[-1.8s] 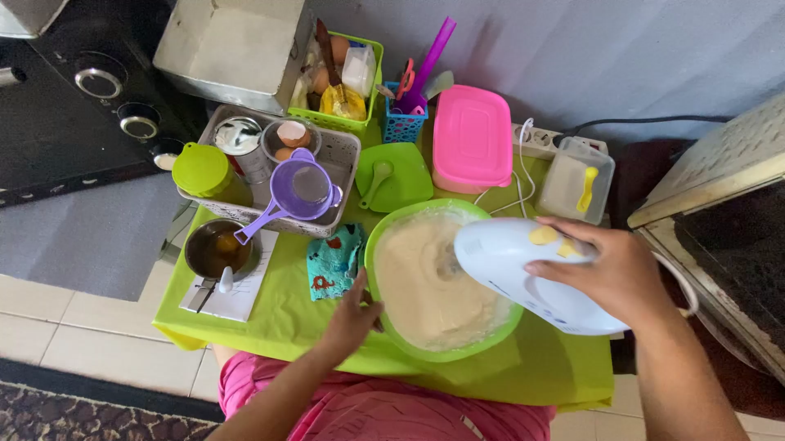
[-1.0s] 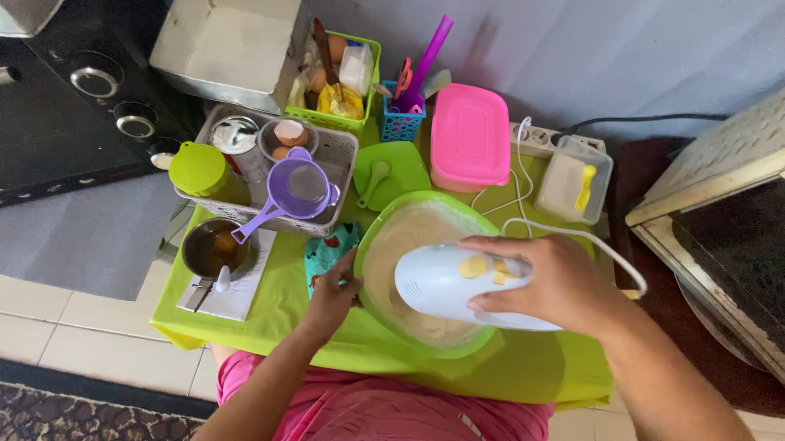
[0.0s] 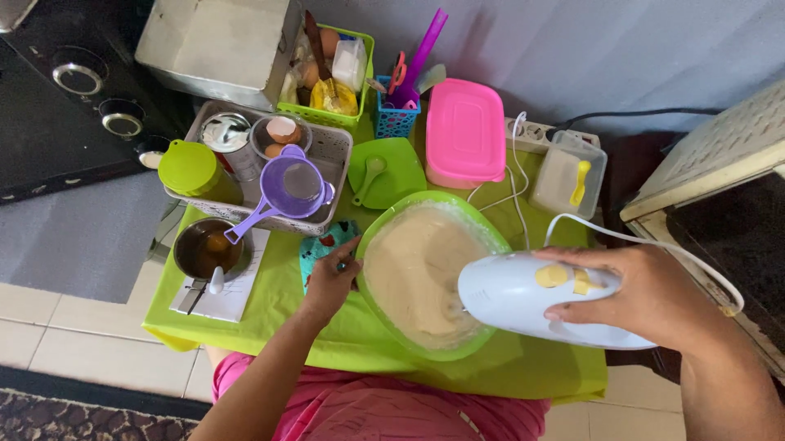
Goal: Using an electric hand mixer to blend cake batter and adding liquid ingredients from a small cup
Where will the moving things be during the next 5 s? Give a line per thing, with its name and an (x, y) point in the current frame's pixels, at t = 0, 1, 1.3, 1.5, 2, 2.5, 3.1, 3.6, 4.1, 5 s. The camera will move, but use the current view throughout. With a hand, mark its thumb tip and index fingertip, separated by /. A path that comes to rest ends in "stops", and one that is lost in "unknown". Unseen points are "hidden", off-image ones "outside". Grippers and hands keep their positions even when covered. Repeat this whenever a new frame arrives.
white electric hand mixer: (549, 299) (474, 279) (502, 296) (476, 276) (474, 282) (552, 277) (478, 262) (534, 258) (595, 309) (482, 278)
right hand: (564, 326)/(551, 265) (481, 306)/(464, 242) (505, 317)/(489, 261) (478, 304)/(466, 240) (477, 305)/(461, 247) (546, 286)/(548, 233) (472, 277)/(471, 216) (522, 253)/(535, 207) (592, 300)/(602, 249) (483, 291)/(478, 235)

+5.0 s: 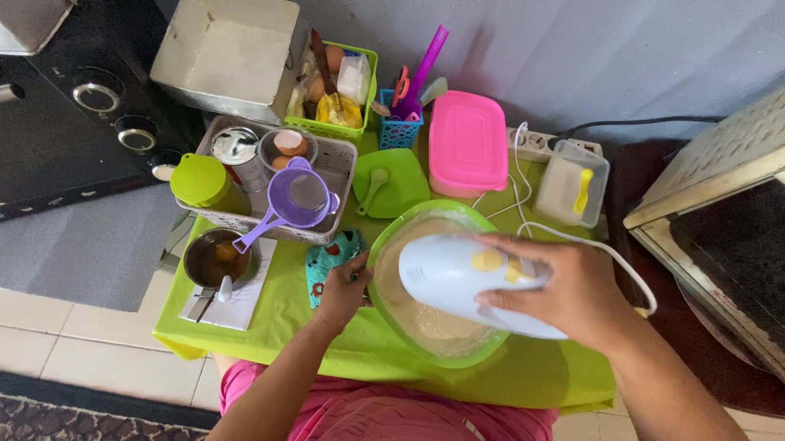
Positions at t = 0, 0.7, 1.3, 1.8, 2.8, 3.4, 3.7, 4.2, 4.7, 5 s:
white electric hand mixer: (486, 284) (551, 278) (480, 275) (561, 291) (508, 279) (537, 310) (506, 280) (569, 299) (550, 328) (510, 307)
left hand: (367, 269)/(366, 254) (369, 273)/(367, 255) (366, 269)/(365, 253) (368, 273)/(367, 255) (380, 330)/(372, 300) (370, 254)/(370, 242) (377, 283)/(370, 257) stops
right hand: (487, 297)/(481, 243) (547, 280)/(557, 231) (476, 291)/(469, 232) (552, 285)/(570, 238) (510, 270)/(522, 225) (530, 317)/(525, 260) (506, 274)/(516, 227) (564, 281)/(584, 240) (553, 337)/(546, 283) (513, 311)/(515, 262)

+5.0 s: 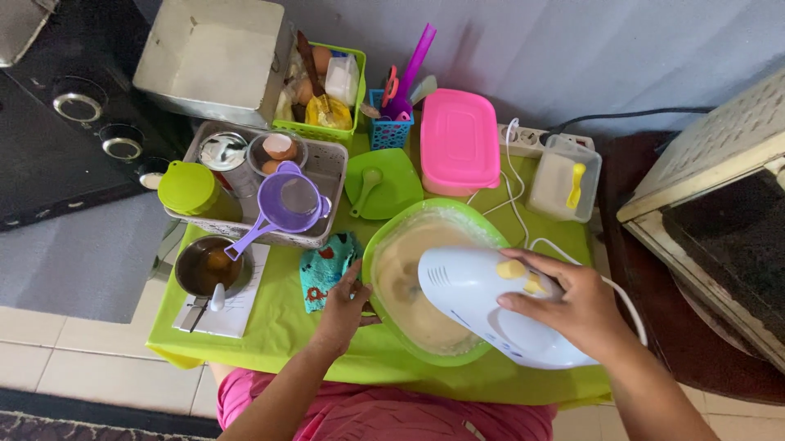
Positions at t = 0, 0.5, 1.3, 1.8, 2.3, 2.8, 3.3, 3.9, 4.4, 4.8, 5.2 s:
white electric hand mixer: (503, 304) (495, 298) (542, 273) (484, 280) (559, 284) (579, 332) (541, 336) (514, 262) (557, 318) (497, 306) (522, 266)
left hand: (370, 287)/(363, 263) (365, 284)/(356, 262) (371, 288)/(366, 260) (368, 282)/(359, 259) (370, 285)/(363, 262) (369, 286)/(362, 262) (370, 285)/(362, 261) (364, 277)/(357, 256) stops
right hand: (506, 308)/(507, 259) (500, 307)/(500, 253) (540, 264)/(559, 219) (488, 295)/(485, 240) (553, 281)/(570, 233) (589, 331)/(609, 286) (552, 355)/(547, 293) (510, 255)/(527, 214) (563, 332)/(564, 273) (501, 317)/(502, 261) (518, 253)/(535, 213)

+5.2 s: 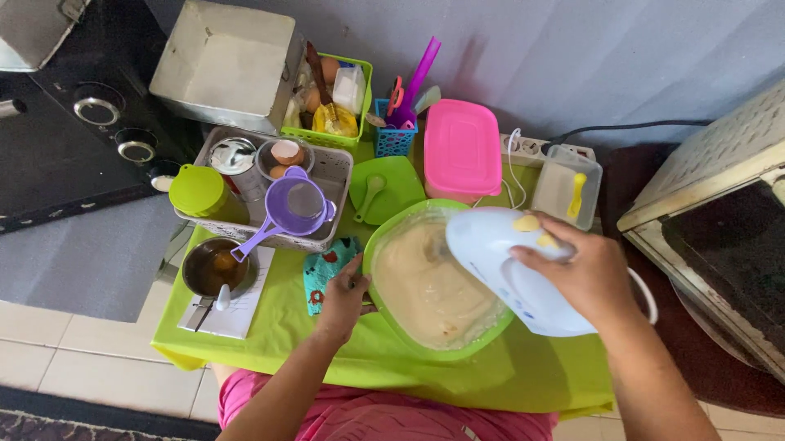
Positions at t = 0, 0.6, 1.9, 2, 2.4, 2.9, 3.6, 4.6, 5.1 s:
white electric hand mixer: (521, 268) (548, 333) (510, 268) (508, 264) (505, 254) (531, 267) (542, 324) (527, 308) (565, 297)
right hand: (518, 256)/(534, 217) (556, 344)/(553, 291) (539, 279)/(550, 241) (537, 278)/(547, 242) (535, 268)/(544, 236) (561, 276)/(574, 250) (581, 362)/(580, 315) (560, 335)/(572, 293) (613, 302)/(642, 295)

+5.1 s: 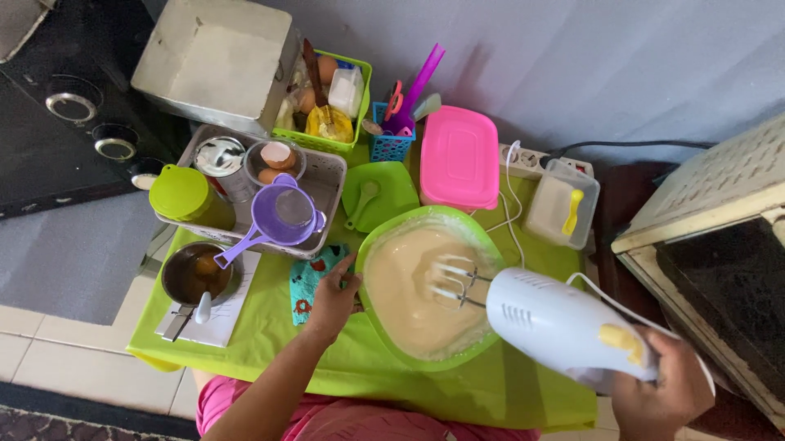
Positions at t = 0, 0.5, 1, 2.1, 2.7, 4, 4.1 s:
white electric hand mixer: (564, 328) (577, 305) (560, 294) (561, 302) (564, 302) (557, 289) (557, 289)
left hand: (360, 278)/(356, 256) (350, 268)/(350, 247) (349, 251)/(352, 234) (361, 239)/(367, 228) (354, 261)/(357, 248) (348, 294)/(333, 258) (343, 297)/(336, 261)
right hand: (613, 337)/(644, 333) (612, 321)/(627, 306) (584, 297)/(589, 294) (576, 302)/(594, 295) (566, 323)/(589, 315) (507, 346)/(503, 329) (506, 349)/(503, 337)

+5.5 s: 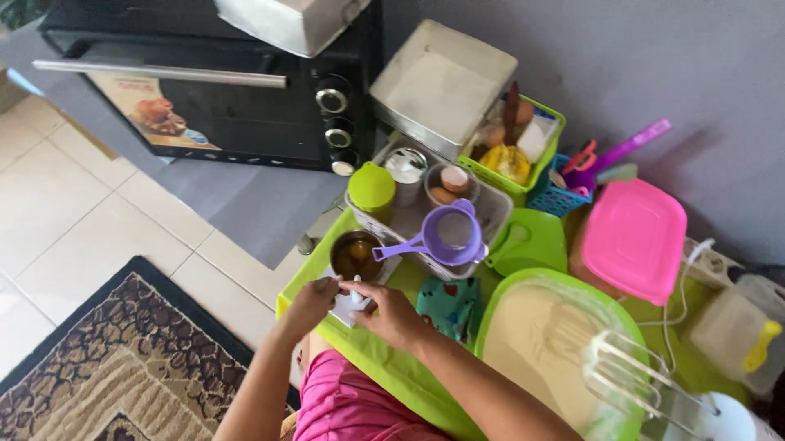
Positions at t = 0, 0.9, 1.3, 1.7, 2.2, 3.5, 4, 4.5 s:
small metal cup with handle: (358, 257) (359, 292) (375, 328) (429, 328) (562, 306) (541, 300) (535, 304) (530, 301)
gold spoon with white handle: (357, 284) (380, 309) (393, 312) (461, 340) (625, 350) (575, 351) (604, 397) (579, 417)
left hand: (340, 272)/(337, 288) (331, 312)/(330, 330) (344, 341)/(336, 358) (393, 335)/(389, 352) (518, 312)/(501, 318) (502, 316)/(482, 326) (498, 320)/(478, 328) (493, 319)/(476, 326)
right hand: (353, 315)/(341, 284) (409, 321)/(390, 306) (429, 333)/(406, 307) (481, 358)/(471, 333) (649, 393)/(663, 367) (632, 394)/(623, 377) outside/(656, 428) outside

